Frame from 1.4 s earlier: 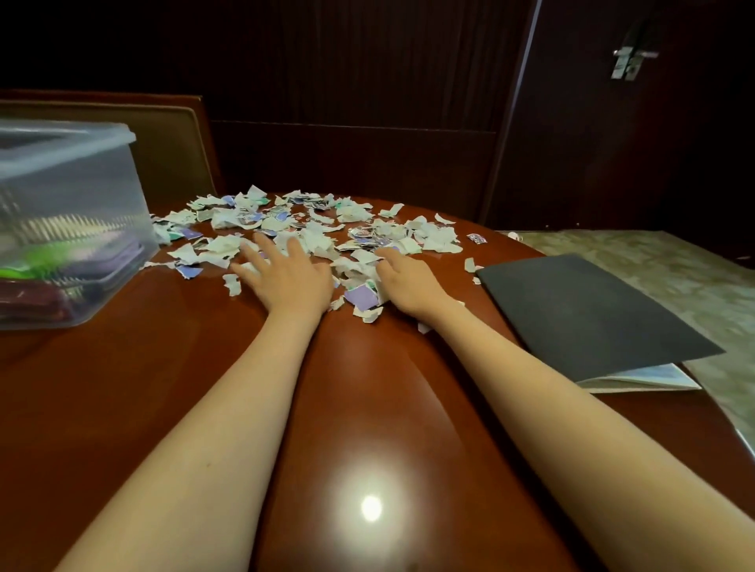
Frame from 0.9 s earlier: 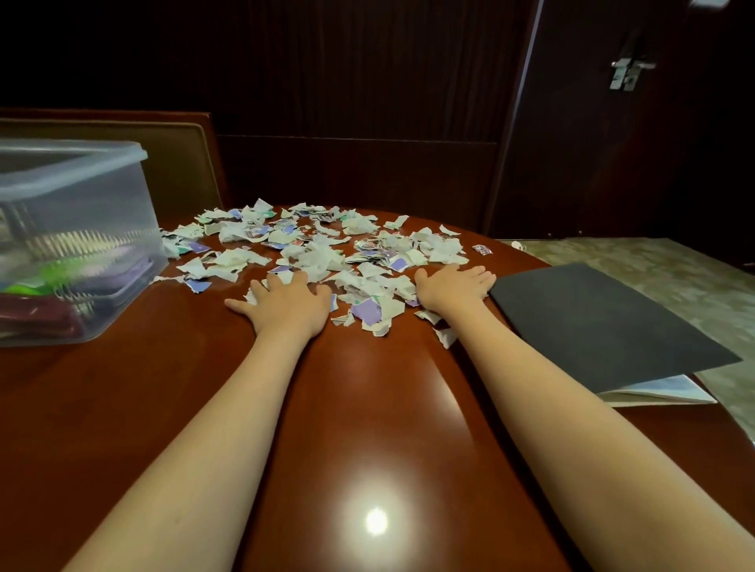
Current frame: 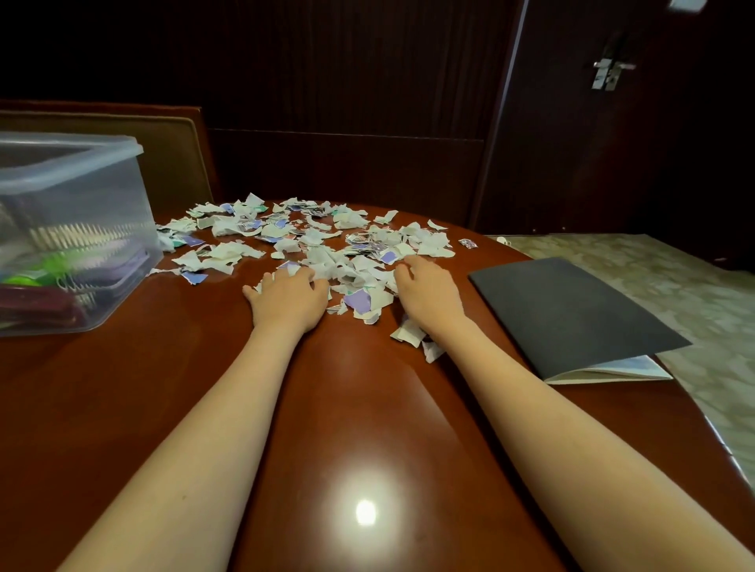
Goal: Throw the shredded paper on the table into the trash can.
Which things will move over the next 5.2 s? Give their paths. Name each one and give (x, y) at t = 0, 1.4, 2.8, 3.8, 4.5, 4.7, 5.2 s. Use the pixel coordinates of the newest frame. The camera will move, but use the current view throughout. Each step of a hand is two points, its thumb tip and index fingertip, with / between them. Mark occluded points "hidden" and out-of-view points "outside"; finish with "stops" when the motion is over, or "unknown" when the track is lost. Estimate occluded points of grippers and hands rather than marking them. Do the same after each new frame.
bunch of shredded paper: (360, 287) (419, 309) (513, 350) (548, 387) (699, 407) outside outside
left hand: (316, 276)/(310, 271) (467, 387)/(429, 307) (536, 428)/(522, 392) (469, 354)/(479, 421) (605, 356)/(636, 398) (753, 394)/outside outside
right hand: (402, 264)/(399, 273) (432, 294)/(423, 292) (526, 370)/(516, 361) (610, 415)/(567, 412) outside outside outside

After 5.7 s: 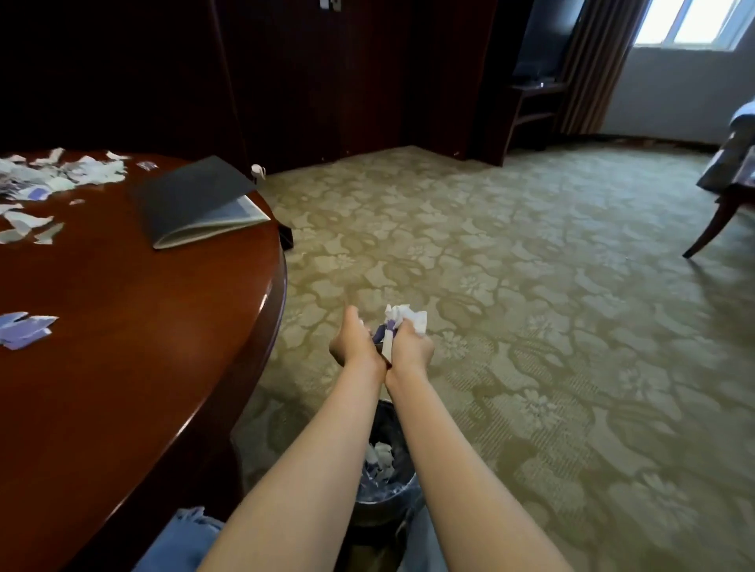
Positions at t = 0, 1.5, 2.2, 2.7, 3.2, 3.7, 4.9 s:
bunch of shredded paper: (396, 327) (371, 443) (364, 452) (364, 452) (364, 452) (364, 452) hidden
left hand: (364, 316)/(365, 327) (358, 406)/(357, 412) (343, 403)/(352, 411) (360, 354)/(373, 356) (359, 220)/(369, 213) (111, 167)/(125, 152) outside
right hand: (396, 332)/(385, 327) (367, 428)/(367, 440) (382, 432)/(378, 442) (405, 398)/(398, 397) (389, 263)/(379, 259) (216, 206)/(200, 202) (23, 184)/(27, 192)

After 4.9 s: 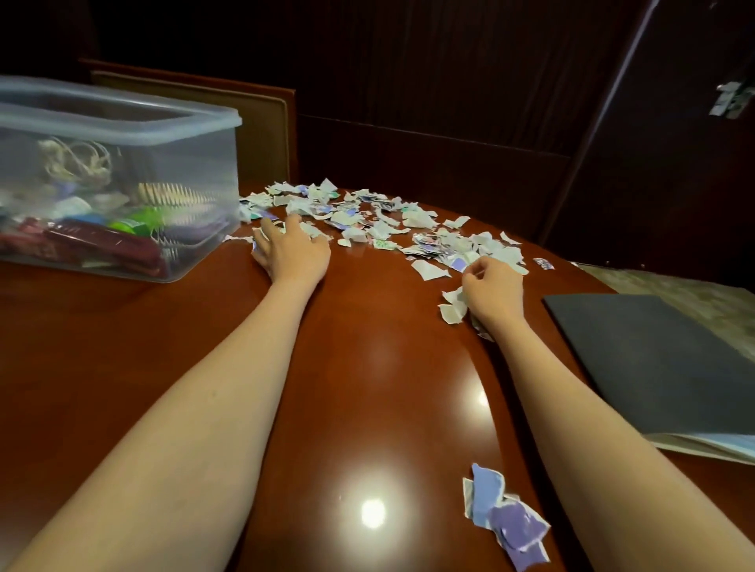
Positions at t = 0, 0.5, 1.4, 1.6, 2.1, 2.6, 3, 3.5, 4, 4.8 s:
bunch of shredded paper: (454, 304) (440, 311) (445, 388) (447, 429) (449, 442) (448, 437) (455, 446) (466, 470) (513, 571) (604, 571)
left hand: (314, 234)/(294, 215) (337, 252)/(328, 237) (438, 341)/(450, 332) (404, 302)/(409, 291) (455, 342)/(457, 320) (459, 337)/(443, 307) (424, 344)/(443, 322) (447, 393)/(469, 379) (530, 498)/(518, 430) (513, 563)/(520, 461)
right hand: (473, 267)/(465, 270) (416, 273)/(411, 261) (454, 361)/(430, 366) (473, 405)/(444, 412) (529, 479)/(506, 406) (536, 462)/(511, 404) (515, 458)/(503, 397) outside/(502, 411) outside/(508, 433) (639, 499)/(584, 494)

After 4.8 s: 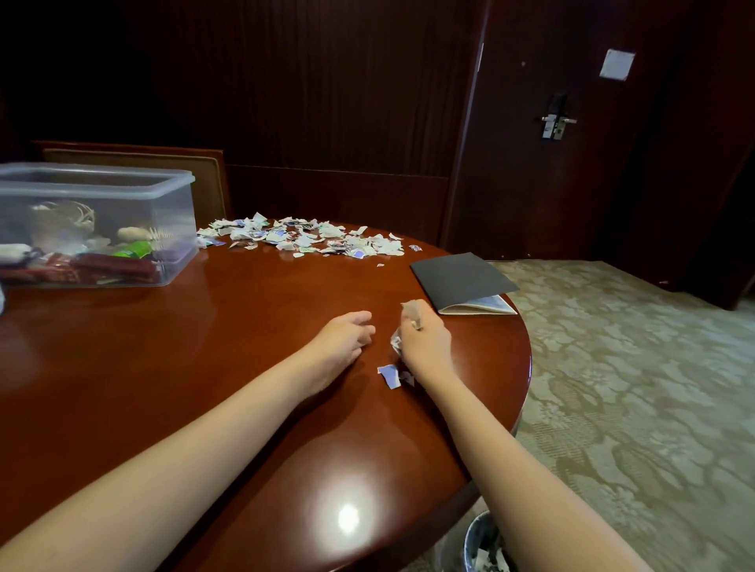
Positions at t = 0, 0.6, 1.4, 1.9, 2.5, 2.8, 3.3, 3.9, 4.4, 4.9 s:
bunch of shredded paper: (405, 340) (432, 340) (433, 342) (441, 368) (396, 379) (382, 399) (368, 424) (381, 481) (384, 492) (403, 541)
left hand: (368, 342)/(374, 315) (414, 388)/(417, 378) (452, 421)/(473, 414) outside (438, 526)/(468, 533) (443, 533)/(483, 536) (441, 527)/(484, 529) outside/(507, 560) (430, 533)/(482, 547) (423, 544)/(436, 551)
right hand: (409, 306)/(395, 315) (435, 309)/(424, 317) (434, 343)/(423, 351) (443, 304)/(437, 347) (375, 345)/(372, 361) (357, 374)/(360, 388) (333, 416)/(347, 427) (344, 477)/(374, 487) (331, 471)/(364, 487) (369, 518)/(390, 529)

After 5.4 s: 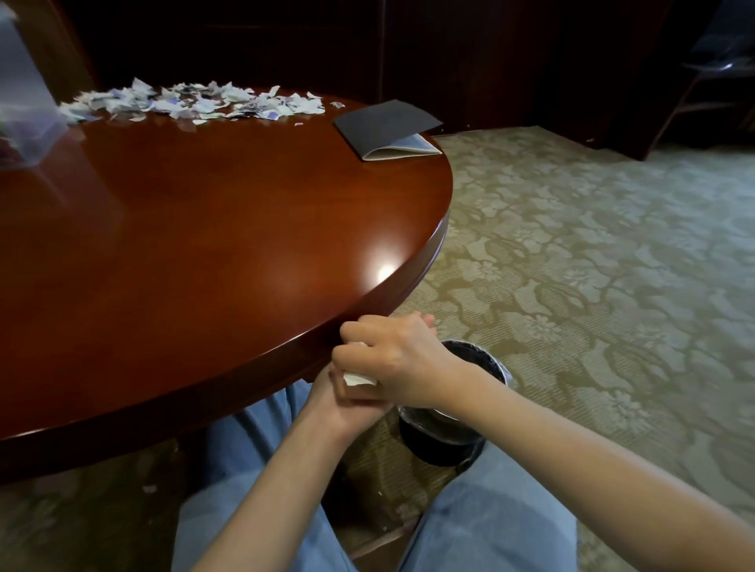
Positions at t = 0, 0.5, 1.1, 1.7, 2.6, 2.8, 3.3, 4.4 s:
bunch of shredded paper: (360, 377) (437, 322) (471, 326) (467, 357) (457, 388) (457, 388) (457, 388) hidden
left hand: (379, 355)/(389, 343) (467, 295)/(465, 294) (485, 307)/(496, 304) (474, 340)/(491, 339) (485, 284)/(488, 291) (502, 243)/(511, 248) (486, 113)/(505, 119) (206, 113)/(183, 98)
right hand: (337, 354)/(347, 359) (425, 296)/(437, 311) (474, 294)/(475, 312) (473, 332)/(478, 339) (506, 311)/(504, 321) (521, 272)/(514, 281) (518, 154)/(511, 162) (310, 96)/(321, 86)

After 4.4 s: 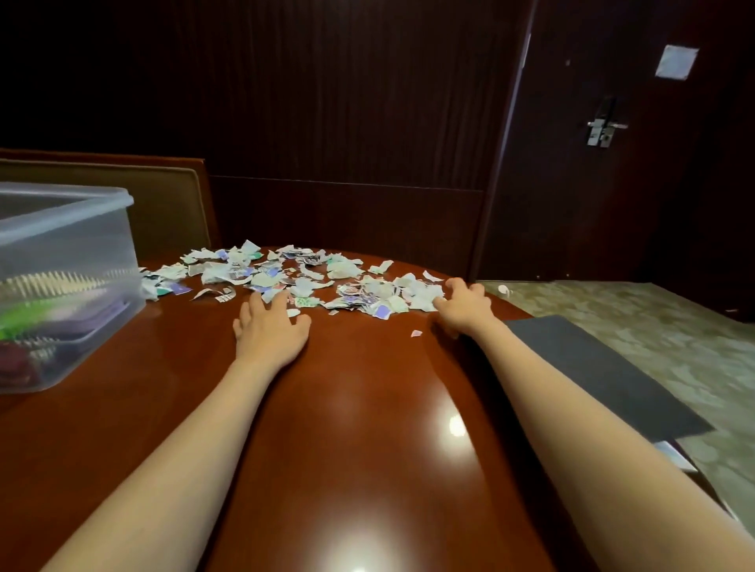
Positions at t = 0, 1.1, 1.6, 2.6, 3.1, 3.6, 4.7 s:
bunch of shredded paper: (377, 300) (335, 334) (385, 341) (454, 414) (525, 483) outside outside
left hand: (301, 312)/(281, 287) (326, 292)/(316, 286) (406, 381)/(390, 319) (414, 404)/(393, 448) (395, 368)/(419, 412) (716, 442)/outside outside
right hand: (437, 297)/(451, 281) (342, 323)/(348, 337) (405, 314)/(406, 312) (473, 405)/(490, 412) (527, 471)/(554, 483) outside outside

